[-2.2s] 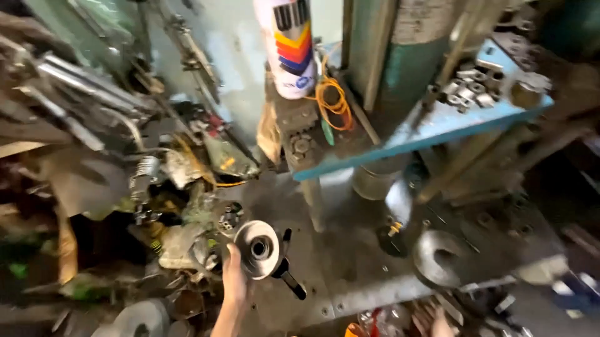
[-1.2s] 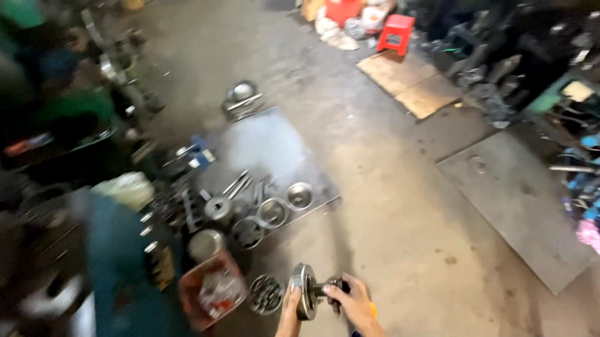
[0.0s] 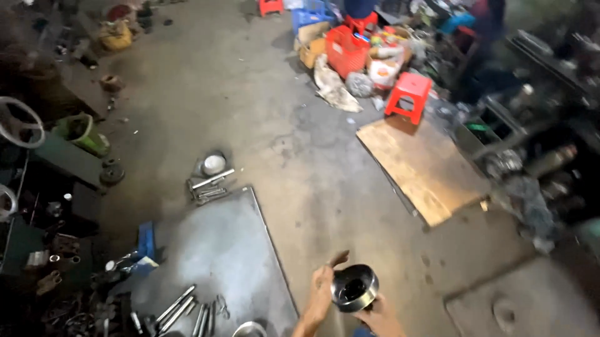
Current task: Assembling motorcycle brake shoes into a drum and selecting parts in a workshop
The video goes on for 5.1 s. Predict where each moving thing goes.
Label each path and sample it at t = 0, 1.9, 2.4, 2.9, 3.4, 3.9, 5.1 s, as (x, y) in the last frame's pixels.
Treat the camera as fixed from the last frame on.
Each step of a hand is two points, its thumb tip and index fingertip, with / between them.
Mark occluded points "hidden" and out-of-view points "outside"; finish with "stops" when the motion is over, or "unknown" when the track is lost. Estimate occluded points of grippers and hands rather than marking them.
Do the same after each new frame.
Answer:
silver clutch drum with shaft: (354, 288) (221, 11) outside outside outside outside outside
left hand: (329, 266)/(344, 255) (230, 21)/(227, 23) outside outside outside outside outside

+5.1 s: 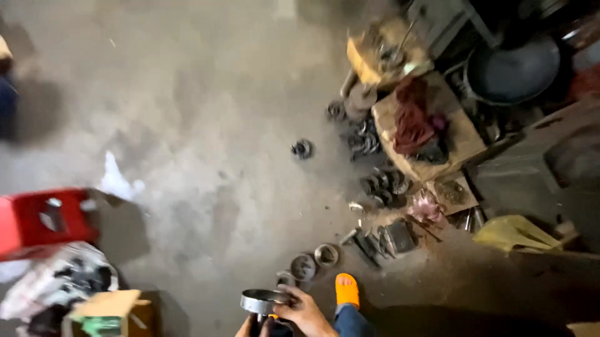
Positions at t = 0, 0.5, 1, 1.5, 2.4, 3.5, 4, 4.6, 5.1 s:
silver clutch drum with shaft: (264, 302) (281, 237) (274, 216) (274, 216) (271, 224) stops
round shoe assembly with springs: (302, 149) (302, 149) (302, 149) (299, 173) (304, 235) (311, 244) (311, 240) (307, 247) (313, 247)
left hand: (242, 321)/(231, 301) (285, 241)/(278, 243) (279, 220)/(273, 219) (280, 218)/(274, 218) (291, 240)/(298, 234) (314, 261)/(299, 233) (312, 259)/(301, 232) (292, 238)/(302, 234) (313, 268)/(301, 234)
right hand: (278, 313)/(279, 292) (328, 221)/(332, 212) (295, 157)/(302, 134) (298, 183)/(298, 160) (312, 258)/(305, 226) (317, 259)/(311, 233) (312, 258)/(314, 229) (310, 266)/(304, 232) (318, 264)/(316, 231)

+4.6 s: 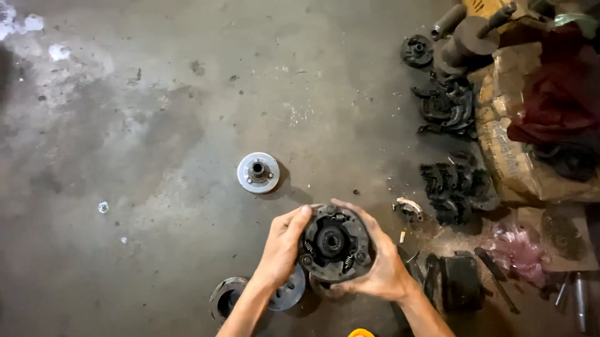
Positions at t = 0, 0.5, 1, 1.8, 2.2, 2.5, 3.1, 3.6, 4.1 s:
round shoe assembly with springs: (334, 242) (362, 246) (363, 248) (362, 256) (338, 236) (324, 250) (366, 250) (372, 253) (367, 250)
left hand: (305, 211)/(325, 212) (353, 302)/(348, 200) (355, 299)/(349, 202) (353, 301)/(352, 209) (318, 263)/(325, 214) (296, 225)/(330, 221) (353, 311)/(347, 201) (362, 309)/(354, 207) (388, 296)/(345, 215)
right hand: (331, 293)/(344, 205) (357, 295)/(384, 208) (359, 295)/(384, 207) (356, 312)/(387, 220) (339, 296)/(376, 223) (334, 301)/(363, 206) (359, 300)/(388, 209) (365, 302)/(391, 214) (351, 289)/(358, 213)

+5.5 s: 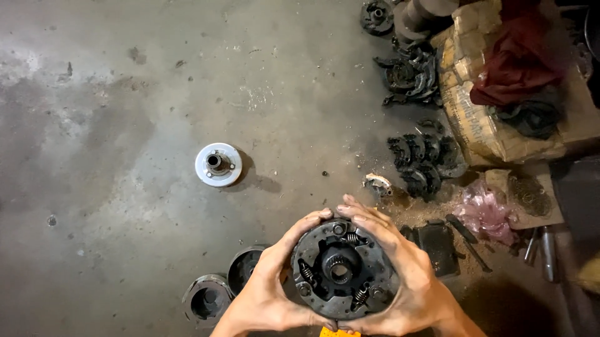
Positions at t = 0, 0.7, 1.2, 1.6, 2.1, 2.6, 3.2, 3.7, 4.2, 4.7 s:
round shoe assembly with springs: (343, 269) (295, 225) (338, 243) (343, 257) (348, 264) (334, 259) (333, 261) (287, 254) (346, 243) (344, 256)
left hand: (334, 323)/(321, 217) (251, 211)/(290, 201) (330, 312)/(310, 191) (334, 314)/(317, 209) (339, 322)/(321, 216) (335, 315)/(315, 208) (328, 307)/(316, 210) (277, 250)/(312, 209) (321, 312)/(306, 187) (330, 316)/(318, 206)
right hand: (338, 320)/(351, 219) (318, 277)/(343, 195) (340, 297)/(356, 197) (339, 307)/(359, 210) (348, 317)/(366, 214) (333, 325)/(356, 213) (324, 324)/(356, 218) (307, 312)/(316, 204) (341, 296)/(366, 200) (337, 301)/(355, 216)

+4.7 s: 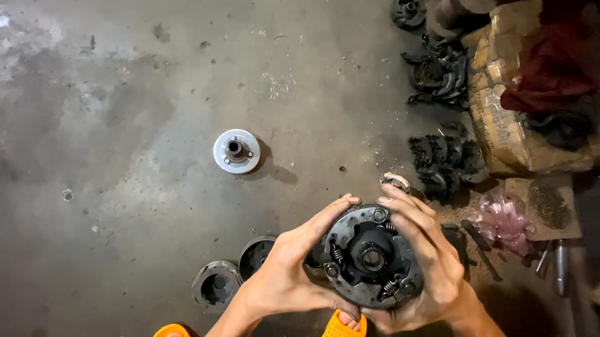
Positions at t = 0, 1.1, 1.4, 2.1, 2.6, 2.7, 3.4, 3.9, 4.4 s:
silver clutch drum with shaft: (236, 152) (236, 152) (236, 152) (236, 152) (236, 152) (236, 152) (237, 150) (210, 146) (199, 112)
round shoe assembly with springs: (373, 256) (369, 237) (354, 238) (365, 266) (375, 275) (374, 275) (324, 236) (267, 146) (250, 126)
left hand: (356, 316)/(350, 203) (351, 303)/(344, 193) (344, 293)/(338, 192) (351, 324)/(354, 207) (357, 334)/(356, 217) (358, 336)/(357, 218) (256, 169)/(225, 145) (211, 147)/(194, 150) (194, 107)/(179, 111)
right hand: (360, 301)/(390, 216) (354, 300)/(386, 201) (343, 299)/(379, 201) (352, 313)/(390, 223) (371, 320)/(397, 233) (363, 320)/(398, 229) (320, 258)/(338, 212) (262, 175)/(297, 133) (322, 261)/(325, 247)

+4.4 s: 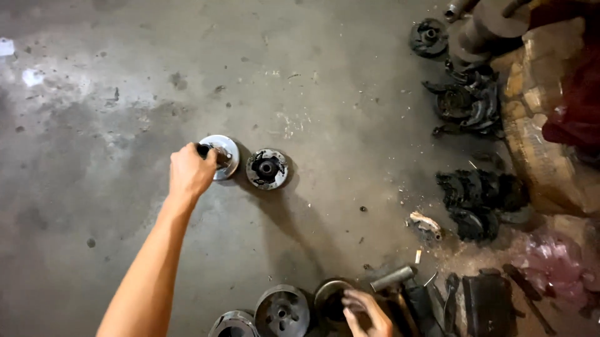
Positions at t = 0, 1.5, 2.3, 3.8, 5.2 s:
round shoe assembly with springs: (267, 169) (267, 169) (267, 169) (281, 209) (282, 225)
dark bowl-shaped drum with holes: (282, 313) (368, 147) stops
thick gray notched metal ring: (233, 328) (233, 296) (371, 141) stops
smooth brass-tinted metal ring: (336, 301) (336, 301) (334, 302) (249, 76) (249, 76)
small dark-handled screwdriver: hidden hidden hidden (454, 326) (302, 263)
left hand: (212, 152)/(199, 155) (230, 298)/(241, 254) (334, 181)/(333, 140) (291, 205)/(261, 190) (275, 252)/(272, 205)
right hand: (346, 310)/(349, 293) (371, 175)/(373, 177) (326, 324)/(345, 288) (440, 327)/(451, 314) (299, 263)/(293, 251)

